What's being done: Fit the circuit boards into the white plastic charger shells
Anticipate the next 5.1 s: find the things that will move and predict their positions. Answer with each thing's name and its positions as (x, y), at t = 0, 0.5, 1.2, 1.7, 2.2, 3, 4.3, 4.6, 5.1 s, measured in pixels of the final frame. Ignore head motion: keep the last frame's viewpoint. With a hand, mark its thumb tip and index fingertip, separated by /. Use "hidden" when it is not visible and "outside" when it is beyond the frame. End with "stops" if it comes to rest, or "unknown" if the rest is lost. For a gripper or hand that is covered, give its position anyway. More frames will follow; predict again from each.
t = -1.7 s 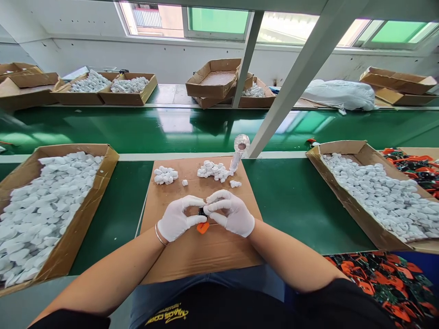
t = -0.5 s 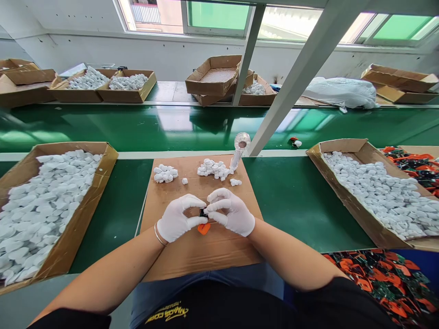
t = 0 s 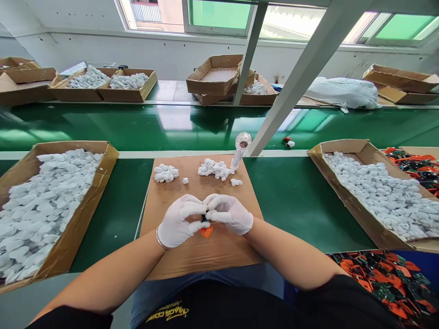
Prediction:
circuit board with orange plug: (206, 227) (206, 231) (205, 232) (206, 233) (207, 228) (211, 220) (211, 220) (213, 234) (214, 236)
left hand: (210, 223)/(209, 210) (211, 227)/(210, 214) (213, 225)/(211, 217) (214, 230)/(211, 215) (214, 227)/(211, 209) (209, 221)/(209, 216) (212, 223)/(206, 219) (209, 229)/(216, 215) (216, 246)/(219, 221)
right hand: (211, 219)/(211, 210) (210, 226)/(205, 214) (207, 226)/(203, 220) (206, 227)/(205, 223) (207, 222)/(202, 217) (201, 234)/(207, 227) (202, 231)/(202, 226) (217, 225)/(205, 217) (210, 235)/(206, 230)

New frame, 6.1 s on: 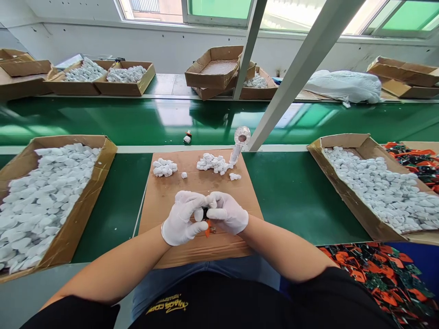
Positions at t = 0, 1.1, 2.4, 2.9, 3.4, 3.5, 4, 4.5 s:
circuit board with orange plug: (207, 223) (213, 215) (210, 213) (208, 213) (207, 223) (207, 223) (210, 212) (209, 218)
white plastic charger shell: (198, 215) (202, 223) (200, 209) (200, 212) stops
left hand: (207, 228)/(208, 195) (211, 229)/(210, 221) (206, 213)/(210, 199) (210, 220)/(211, 202) (211, 221)/(214, 204) (210, 219)/(213, 201) (214, 226)/(214, 207) (212, 224)/(208, 207)
right hand: (208, 215)/(215, 207) (200, 235)/(205, 230) (205, 211)/(203, 211) (203, 217)/(202, 212) (204, 213)/(206, 216) (205, 214)/(204, 213) (204, 220)/(205, 219) (205, 225)/(201, 215)

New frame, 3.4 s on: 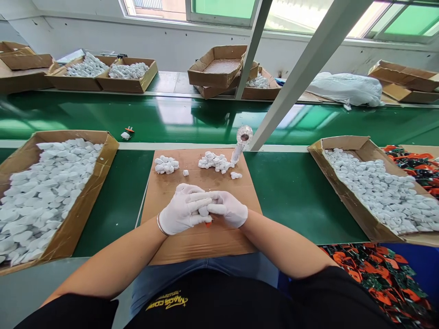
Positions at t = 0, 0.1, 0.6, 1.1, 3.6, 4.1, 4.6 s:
circuit board with orange plug: (209, 219) (208, 219) (212, 209) (211, 215) hidden hidden hidden
right hand: (206, 209)/(208, 213) (207, 210)/(206, 210) (206, 216)/(206, 216) (207, 221)/(203, 212) (394, 328)/(404, 321) outside outside

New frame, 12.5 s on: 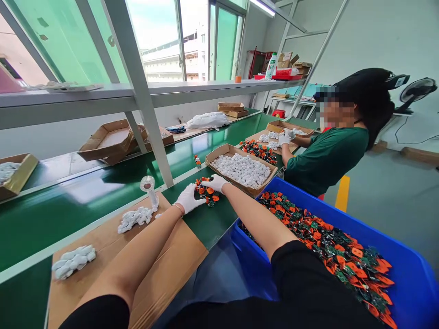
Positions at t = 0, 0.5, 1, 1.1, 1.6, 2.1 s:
right hand: (202, 183)/(209, 179) (209, 174)/(207, 167) (192, 173)/(193, 170) (193, 174)/(194, 172) (215, 214)/(216, 190) (208, 203)/(218, 183)

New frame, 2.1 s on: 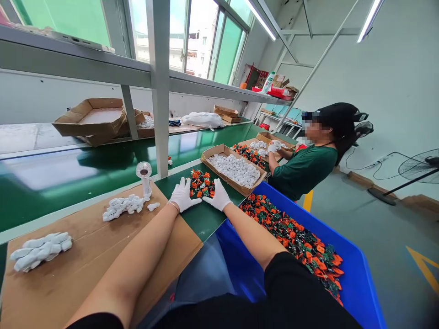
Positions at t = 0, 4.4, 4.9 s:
handful of orange-plug circuit boards: hidden (252, 240) (258, 232)
left hand: (200, 200)/(188, 179) (257, 230)/(250, 227) (264, 224)/(258, 222)

